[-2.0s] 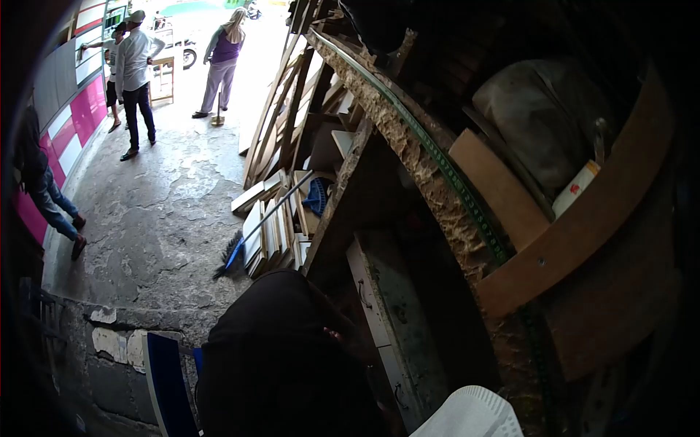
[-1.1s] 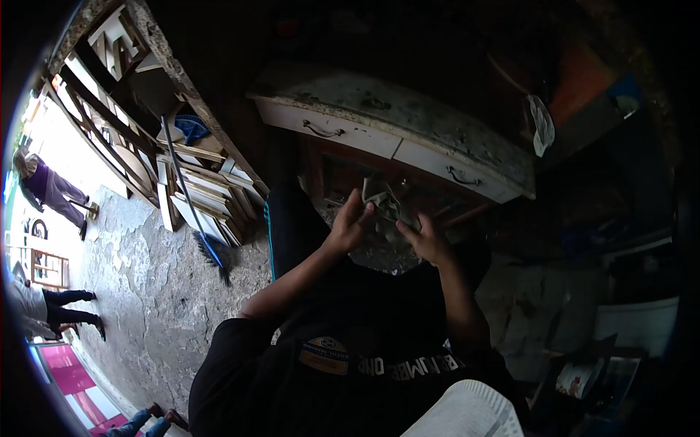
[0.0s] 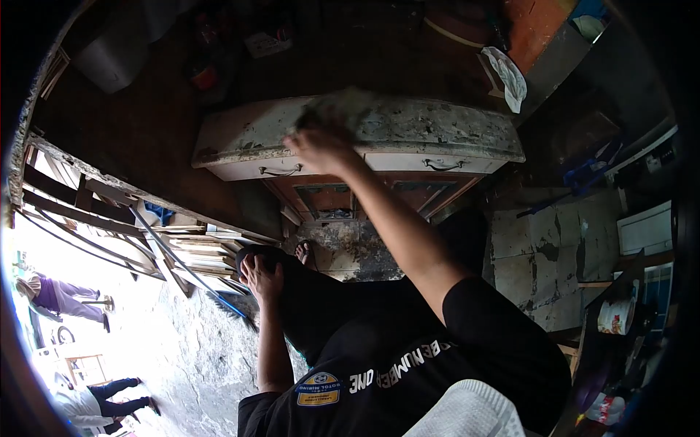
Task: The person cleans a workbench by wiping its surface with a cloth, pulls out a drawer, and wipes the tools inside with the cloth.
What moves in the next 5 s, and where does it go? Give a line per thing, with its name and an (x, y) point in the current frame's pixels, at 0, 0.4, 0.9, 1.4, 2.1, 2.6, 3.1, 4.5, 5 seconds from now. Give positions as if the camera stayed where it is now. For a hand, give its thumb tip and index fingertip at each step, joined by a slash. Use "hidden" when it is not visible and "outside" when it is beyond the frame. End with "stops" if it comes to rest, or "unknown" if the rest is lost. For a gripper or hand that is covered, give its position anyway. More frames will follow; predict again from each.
grey-green cloth: (334, 114) (369, 163) (349, 119) (257, 223) (399, 55) (286, 96) (345, 63) (255, 119) (467, 72)
left hand: (278, 268)/(262, 259) (267, 278)/(252, 271) (278, 263)/(264, 251) (270, 273)/(253, 259) (273, 244)/(261, 236) (274, 244)/(262, 237) (272, 240)/(262, 233) (281, 239)/(272, 232) (279, 237)/(271, 231)
right hand: (290, 143)/(316, 153) (426, 136)/(391, 129) (309, 115)/(323, 128) (270, 186)/(250, 201) (365, 56)/(374, 55) (309, 65)/(291, 80) (307, 72)/(312, 73) (274, 89)/(263, 105) (459, 64)/(468, 61)

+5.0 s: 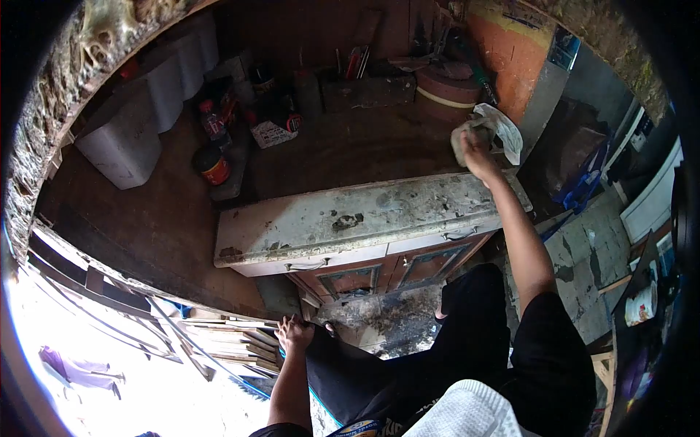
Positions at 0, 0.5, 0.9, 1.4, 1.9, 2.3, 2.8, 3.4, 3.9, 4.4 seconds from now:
grey-green cloth: (469, 140) (405, 117) (294, 159) (403, 144) (417, 362) (414, 365) (378, 352) (380, 351) (391, 352) (385, 356)
left hand: (309, 327)/(299, 321) (309, 325)/(296, 318) (315, 318)/(302, 313) (305, 326)/(295, 318) (367, 356)/(360, 338) (405, 358)/(392, 342) (330, 341)/(343, 350) (362, 358)/(348, 344) (370, 359)/(366, 349) (345, 343)/(341, 348)
right hand: (463, 135)/(467, 128) (362, 116)/(369, 116) (290, 183)/(288, 182) (388, 154)/(387, 153) (404, 322)/(394, 310) (434, 356)/(403, 341) (384, 329)/(378, 330) (396, 335)/(387, 323) (409, 315)/(410, 316) (404, 320)/(365, 343)

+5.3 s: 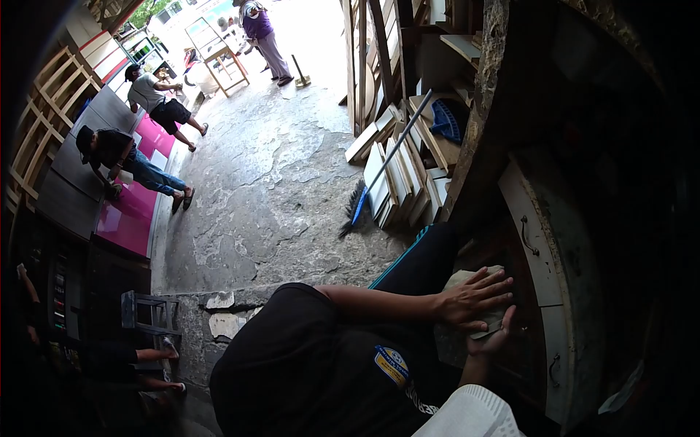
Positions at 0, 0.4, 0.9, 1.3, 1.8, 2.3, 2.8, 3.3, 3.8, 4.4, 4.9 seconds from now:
grey-green cloth: (481, 300) (499, 306) (479, 326) stops
left hand: (486, 329)/(509, 295) (448, 281)/(452, 252) (439, 273)/(439, 245) stops
right hand: (517, 308)/(497, 286) (527, 319)/(511, 298) (502, 331)/(487, 320) (502, 331)/(487, 320) unknown

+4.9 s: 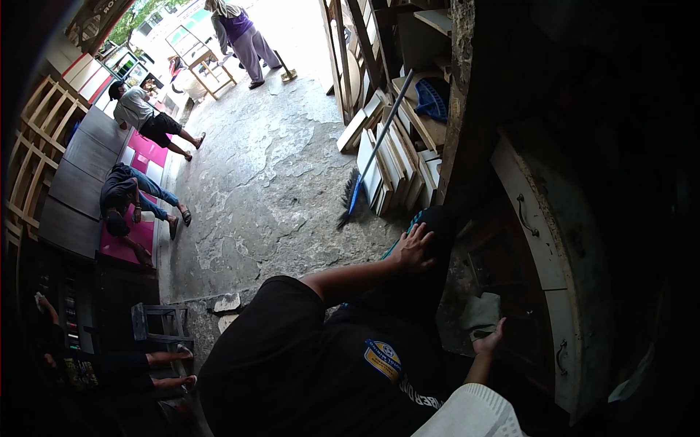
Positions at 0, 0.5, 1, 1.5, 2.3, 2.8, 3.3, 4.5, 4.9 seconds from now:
grey-green cloth: (481, 314) (483, 313) (557, 351) (595, 377) (595, 386) (580, 412) (579, 419) hidden (597, 415)
left hand: (433, 260)/(431, 231) (433, 261)/(432, 231) (435, 262)/(436, 231) (434, 261)/(437, 232) (483, 309)/(496, 295) (542, 419)/(574, 435) (535, 404)/(574, 427) (513, 344)/(588, 377) (516, 251)/(517, 233)
right hand: (506, 318)/(492, 305) (508, 319)/(494, 306) (571, 392)/(571, 365) (602, 351)/(606, 352) (599, 416)/(604, 395) (599, 417)/(605, 398) (586, 427)/(593, 409) (584, 431)/(592, 412) (588, 435)/(596, 419)

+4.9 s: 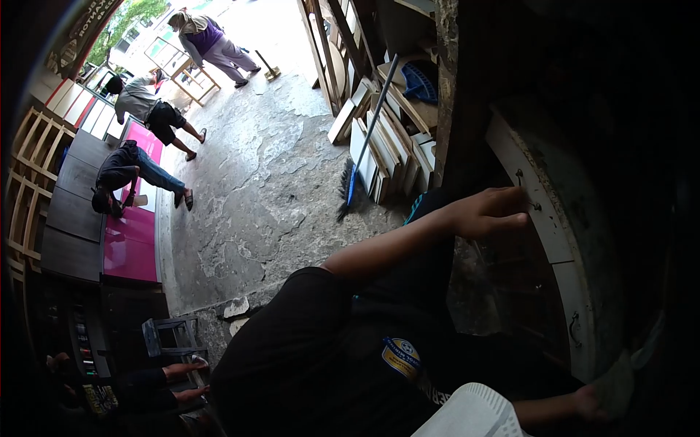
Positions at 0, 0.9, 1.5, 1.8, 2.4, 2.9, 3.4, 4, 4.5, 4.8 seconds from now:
grey-green cloth: (615, 385) (647, 281) (575, 139) (616, 180) (593, 131) (640, 230) (643, 194) (633, 299) (579, 172) (524, 120)
left hand: (523, 228)/(521, 209) (458, 228)/(458, 199) (459, 224)/(461, 196) unknown
right hand: (608, 406)/(614, 389) (649, 262)/(654, 265) (569, 121)/(564, 119) (644, 192)/(630, 172) (587, 117)/(588, 117) (663, 249)/(655, 227) (627, 180)/(632, 177) (643, 317)/(642, 299) (555, 144)/(551, 161) (497, 112)/(491, 129)

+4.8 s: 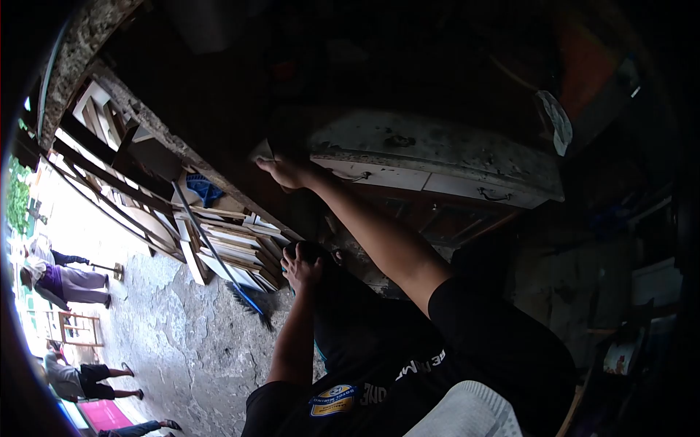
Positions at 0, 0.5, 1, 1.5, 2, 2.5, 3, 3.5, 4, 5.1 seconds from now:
grey-green cloth: (287, 140) (519, 182) (405, 123) (590, 229) (509, 173) (430, 260) (431, 254) stops
white drawer with metal handle: (352, 174) (352, 174) (352, 174) (352, 174) (352, 174) (348, 171) (344, 172) (345, 172) (345, 174) (338, 230)
left hand: (320, 260)/(298, 244) (328, 256)/(309, 238) (336, 255)/(317, 237) (334, 254)/(317, 236) (336, 254)/(320, 238) (340, 173)/(348, 175) (336, 166)/(341, 170) (349, 165)/(343, 175) (351, 170)/(342, 181) (343, 230)/(333, 242)
right hand: (261, 161)/(272, 175) (539, 188)/(519, 168) (403, 140)/(398, 135) (590, 204)/(591, 213) (493, 195)/(491, 178) (443, 237)/(431, 240) (447, 233)/(436, 236) unknown

